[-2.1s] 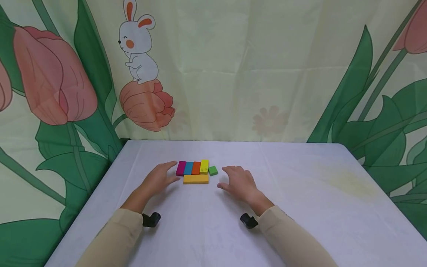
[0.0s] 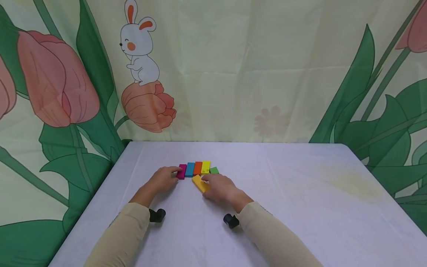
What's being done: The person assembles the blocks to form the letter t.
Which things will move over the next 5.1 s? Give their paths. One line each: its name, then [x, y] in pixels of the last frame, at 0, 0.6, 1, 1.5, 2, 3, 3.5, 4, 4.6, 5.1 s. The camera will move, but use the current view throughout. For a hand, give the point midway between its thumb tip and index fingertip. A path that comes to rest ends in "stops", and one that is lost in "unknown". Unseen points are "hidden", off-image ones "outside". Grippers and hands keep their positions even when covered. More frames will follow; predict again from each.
long light-orange block: [201, 185] [201, 187] [201, 188] [202, 189] [202, 190] [202, 191] [202, 193] [201, 197] [198, 202] [197, 204]
magenta block: [181, 171] [181, 173] [180, 173] [180, 174] [180, 175] [182, 180] [182, 181] [184, 182] [186, 184] [188, 187]
left hand: [182, 176] [183, 173] [183, 175] [182, 176] [181, 176] [179, 179] [182, 181] [184, 184] [185, 187] [187, 190]
right hand: [204, 189] [203, 190] [201, 192] [202, 191] [201, 192] [202, 192] [202, 195] [201, 198] [198, 203] [197, 206]

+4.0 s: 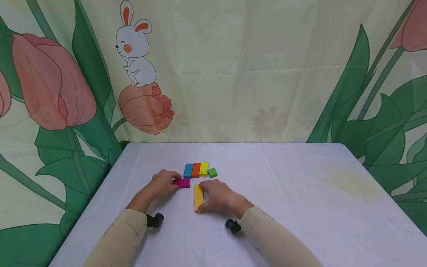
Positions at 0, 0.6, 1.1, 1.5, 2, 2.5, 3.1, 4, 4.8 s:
long light-orange block: [199, 198] [196, 203] [195, 206] [193, 206] [192, 208] stops
left hand: [182, 185] [184, 188] [186, 192] [185, 192] [184, 193] [183, 193] [182, 194] [182, 194] [189, 199]
right hand: [199, 199] [196, 204] [195, 207] [194, 208] [192, 209] stops

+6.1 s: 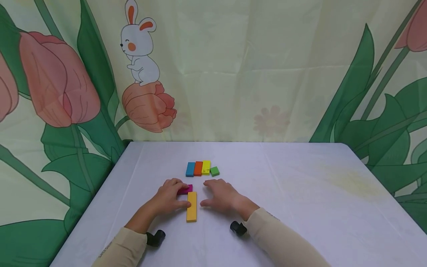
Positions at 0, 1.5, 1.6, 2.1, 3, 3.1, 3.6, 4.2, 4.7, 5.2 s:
bright yellow block: [206, 168] [206, 168] [206, 166] [206, 168] [209, 174] stops
right hand: [203, 196] [204, 181] [204, 182] [204, 185] [211, 184] [211, 183] [211, 182] stops

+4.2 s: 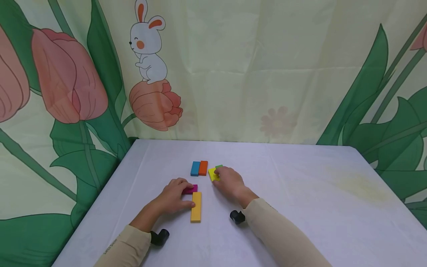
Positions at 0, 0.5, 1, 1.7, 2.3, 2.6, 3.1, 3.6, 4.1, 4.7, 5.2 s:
bright yellow block: [214, 174] [214, 175] [213, 177] [212, 179] [208, 185] [206, 187] [205, 188] stops
right hand: [215, 179] [215, 178] [215, 179] [216, 180] [212, 185] [210, 187] [209, 189] stops

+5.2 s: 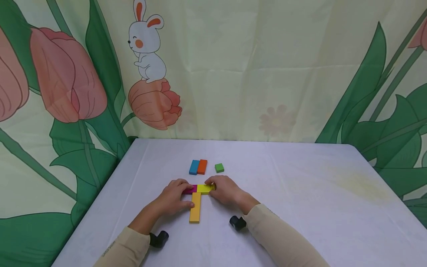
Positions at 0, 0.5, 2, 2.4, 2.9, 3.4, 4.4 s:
red-orange block: [202, 166] [202, 166] [202, 166] [202, 167] [202, 167] [195, 169] [198, 174]
right hand: [208, 190] [208, 190] [208, 166] [207, 166] [204, 167] [198, 171] [201, 175]

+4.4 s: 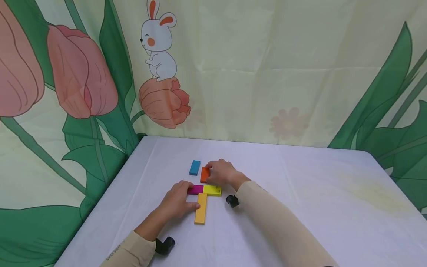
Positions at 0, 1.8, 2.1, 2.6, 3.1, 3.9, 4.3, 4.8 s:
right hand: [207, 176] [204, 179] [204, 179] [204, 179] [204, 179] [205, 178] [207, 179] [206, 185]

